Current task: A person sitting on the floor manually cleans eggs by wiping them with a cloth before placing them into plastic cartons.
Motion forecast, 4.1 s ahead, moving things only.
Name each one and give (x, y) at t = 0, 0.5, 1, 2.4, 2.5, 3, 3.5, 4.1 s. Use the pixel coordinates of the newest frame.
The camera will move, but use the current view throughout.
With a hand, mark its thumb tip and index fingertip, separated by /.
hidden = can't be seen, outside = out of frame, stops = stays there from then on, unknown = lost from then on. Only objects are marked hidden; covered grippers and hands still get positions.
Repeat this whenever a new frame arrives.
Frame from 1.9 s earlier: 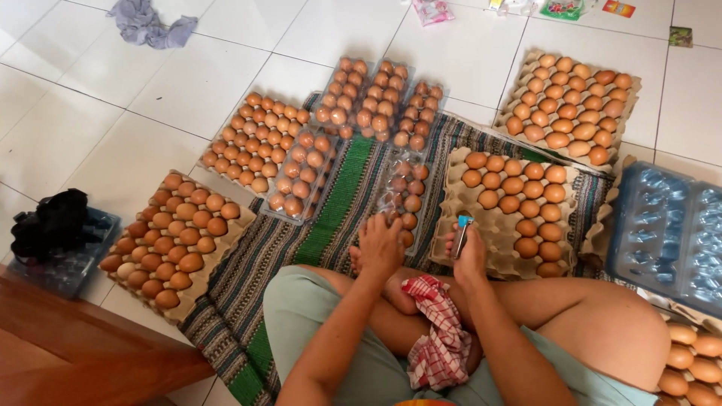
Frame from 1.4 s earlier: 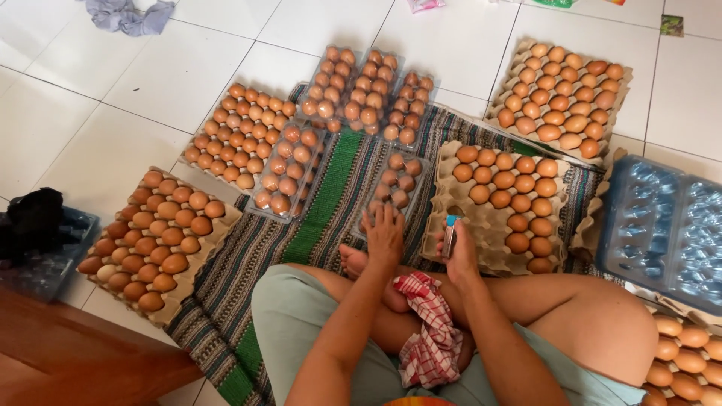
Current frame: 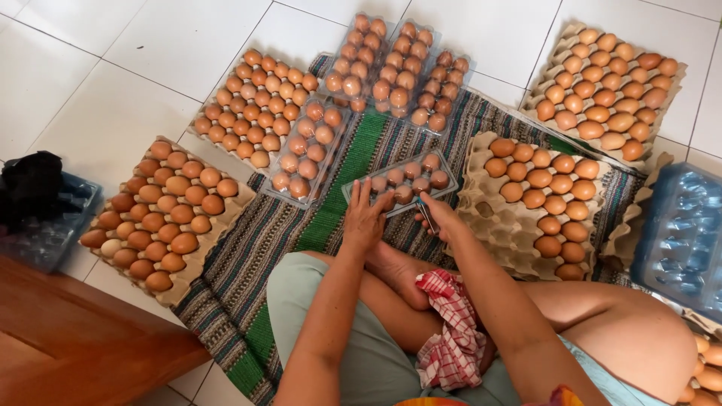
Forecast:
small blue and metal stapler: (426, 214) (422, 216) (421, 212) (387, 226) (387, 227) (386, 227) (385, 226) (393, 226)
left hand: (383, 213)/(392, 192) (385, 216)/(394, 194) (374, 209)/(376, 179) (382, 216)/(355, 205) (380, 217)/(356, 207) (385, 208)/(353, 207) (385, 208)/(361, 208) (385, 217)/(367, 210)
right hand: (421, 191)/(416, 208) (418, 193)/(415, 204) (418, 193)/(414, 210) (382, 206)/(383, 223) (382, 206)/(383, 224) (383, 208)/(381, 225) (383, 207)/(381, 222) (386, 202)/(382, 227)

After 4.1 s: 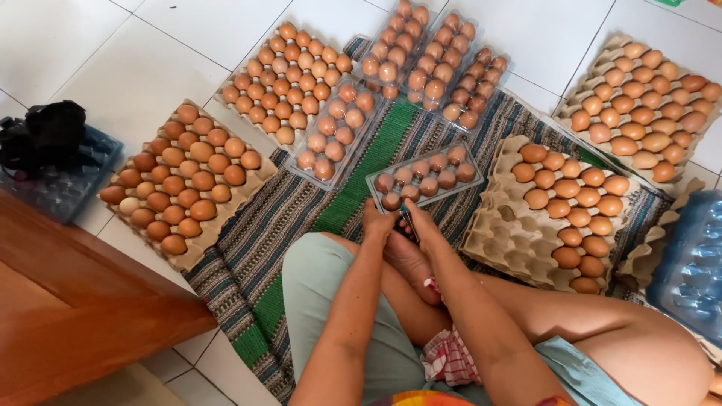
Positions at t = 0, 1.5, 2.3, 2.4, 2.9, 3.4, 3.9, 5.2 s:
small blue and metal stapler: (410, 221) (410, 221) (413, 225) (417, 223) (414, 223) (434, 238) (424, 233) (437, 238)
left hand: (402, 211)/(384, 201) (396, 217)/(376, 207) (399, 215)/(381, 206) (401, 215)/(382, 207) (403, 219)/(380, 207) (400, 217)/(376, 202) (438, 234)/(412, 226) (438, 235)/(429, 227)
right hand: (405, 196)/(398, 221) (406, 226)/(414, 227) (410, 231)/(414, 226) (413, 227)/(417, 224) (412, 226)/(417, 220) (435, 227)/(431, 228) (426, 230)/(417, 227) (440, 225)/(436, 233)

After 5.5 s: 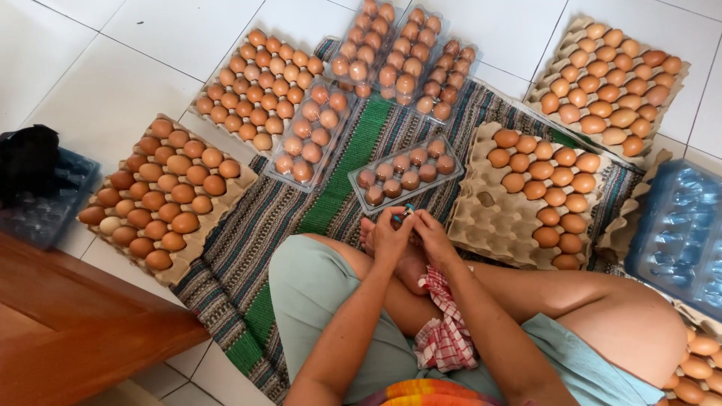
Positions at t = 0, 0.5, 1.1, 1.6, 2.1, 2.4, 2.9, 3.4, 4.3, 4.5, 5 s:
clear plastic carton filled with eggs: (405, 174) (405, 174) (405, 174) (405, 174) (405, 174) (405, 174) (405, 174) (405, 174) (405, 173) (404, 171) (425, 161)
small blue and metal stapler: (403, 218) (403, 218) (418, 216) (407, 232) (417, 223) (416, 232) (417, 221) (423, 215) (415, 229) stops
left hand: (413, 217)/(404, 212) (406, 213)/(400, 214) (392, 208)/(395, 199) (385, 203)/(385, 191) (404, 201)/(416, 198) (405, 212)/(405, 197) (353, 206)/(349, 202) (354, 205)/(350, 202) (375, 184)/(356, 186) (374, 181)/(360, 187) (398, 182)/(388, 178)
right hand: (411, 216)/(408, 220) (413, 213)/(406, 217) (438, 207)/(429, 210) (399, 236)/(406, 224) (403, 216)/(411, 217) (431, 204)/(406, 224) (420, 208)/(413, 218) (416, 209)/(417, 210) (422, 181)/(433, 182) (425, 174)/(433, 178) (436, 166)/(450, 154)

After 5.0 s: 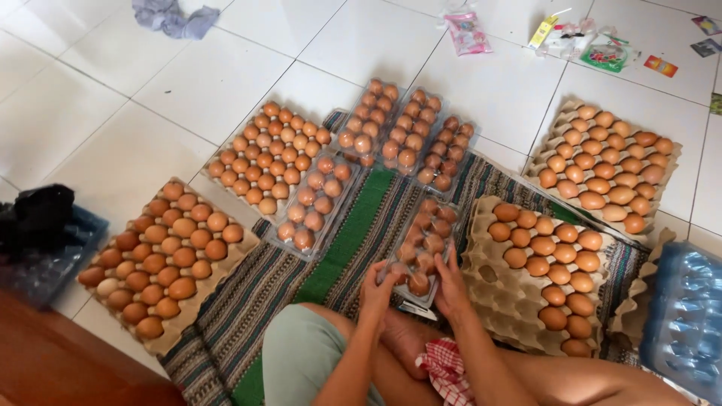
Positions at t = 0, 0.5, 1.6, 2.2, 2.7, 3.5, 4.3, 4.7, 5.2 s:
clear plastic carton filled with eggs: (425, 248) (456, 160) (449, 142) stops
empty clear plastic egg carton: (690, 320) (690, 320) (690, 320) (690, 320) (690, 320) (705, 315) outside outside outside
left hand: (399, 267)/(389, 259) (434, 182)/(425, 179) (411, 218)/(392, 214) (431, 302)/(429, 286) (439, 318)/(438, 310) (616, 308)/(604, 286) (692, 343)/(681, 305) (685, 338)/(677, 309) (664, 336)/(666, 305)
right hand: (437, 252)/(451, 237) (469, 162)/(482, 152) (470, 181)/(464, 183) (541, 256)/(530, 248) (617, 308)/(639, 317) (640, 318)/(638, 308) (700, 328)/(695, 322) (697, 328)/(691, 325) (673, 330)/(663, 323)

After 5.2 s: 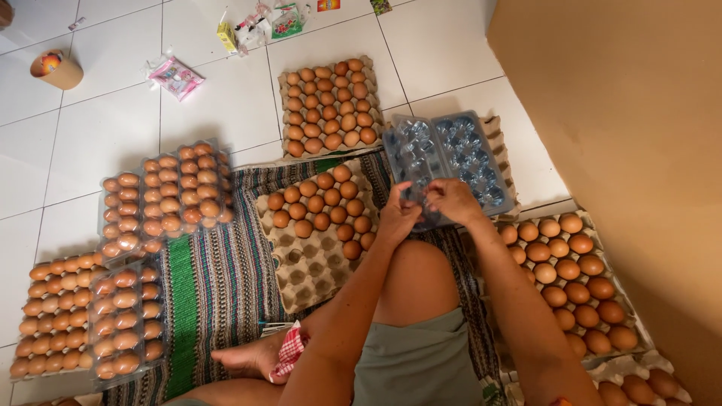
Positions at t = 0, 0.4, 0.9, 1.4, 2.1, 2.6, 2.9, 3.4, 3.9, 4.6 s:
empty clear plastic egg carton: (444, 165) (442, 163) (462, 154) (481, 152) (566, 49) (500, 67) (380, 143) (237, 235) (221, 289) (218, 279)
left hand: (420, 207)/(411, 184) (413, 214)/(406, 171) (430, 211)/(431, 173) (453, 227)/(445, 212) (458, 238)/(443, 228) (457, 217)/(437, 179) (420, 246)/(360, 200) (243, 301)/(232, 287) (228, 320)/(225, 319) (242, 319)/(226, 315)
right hand: (427, 196)/(424, 195) (438, 185)/(432, 189) (507, 145)/(493, 152) (533, 142)/(518, 143) (620, 83)/(616, 93) (545, 115)/(545, 112) (385, 211)/(387, 182) (295, 257)/(295, 236) (279, 307)/(273, 278) (281, 320)/(279, 306)

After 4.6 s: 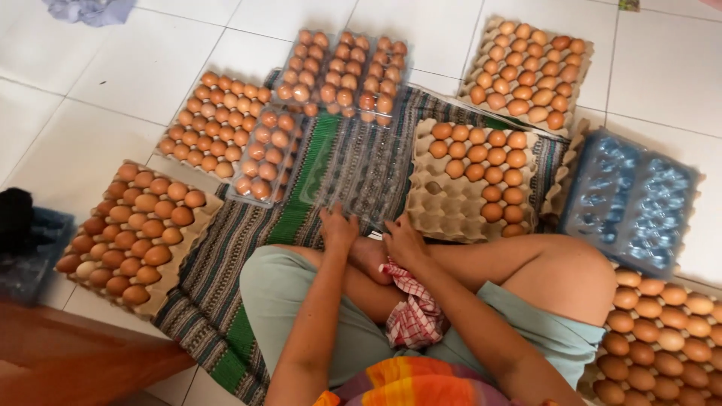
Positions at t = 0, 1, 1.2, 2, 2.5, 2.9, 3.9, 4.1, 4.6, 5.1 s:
red and white checkered cloth: (413, 309) (417, 315) (419, 320) (435, 311) (418, 297) (408, 309) stops
brown egg: (492, 212) (492, 212) (487, 211) (459, 182) (398, 257) stops
left hand: (353, 215)/(338, 204) (454, 215)/(453, 195) (490, 218)/(497, 210) (470, 188)/(460, 172) (391, 253)/(394, 246) stops
right hand: (384, 235)/(384, 224) (412, 291)/(415, 288) (420, 288)/(423, 282) (436, 275)/(451, 269) (411, 236)/(417, 238) (401, 249)/(389, 243) (400, 249)/(389, 240) (404, 248)/(394, 237) (406, 248)/(395, 237) (411, 248)/(397, 235)

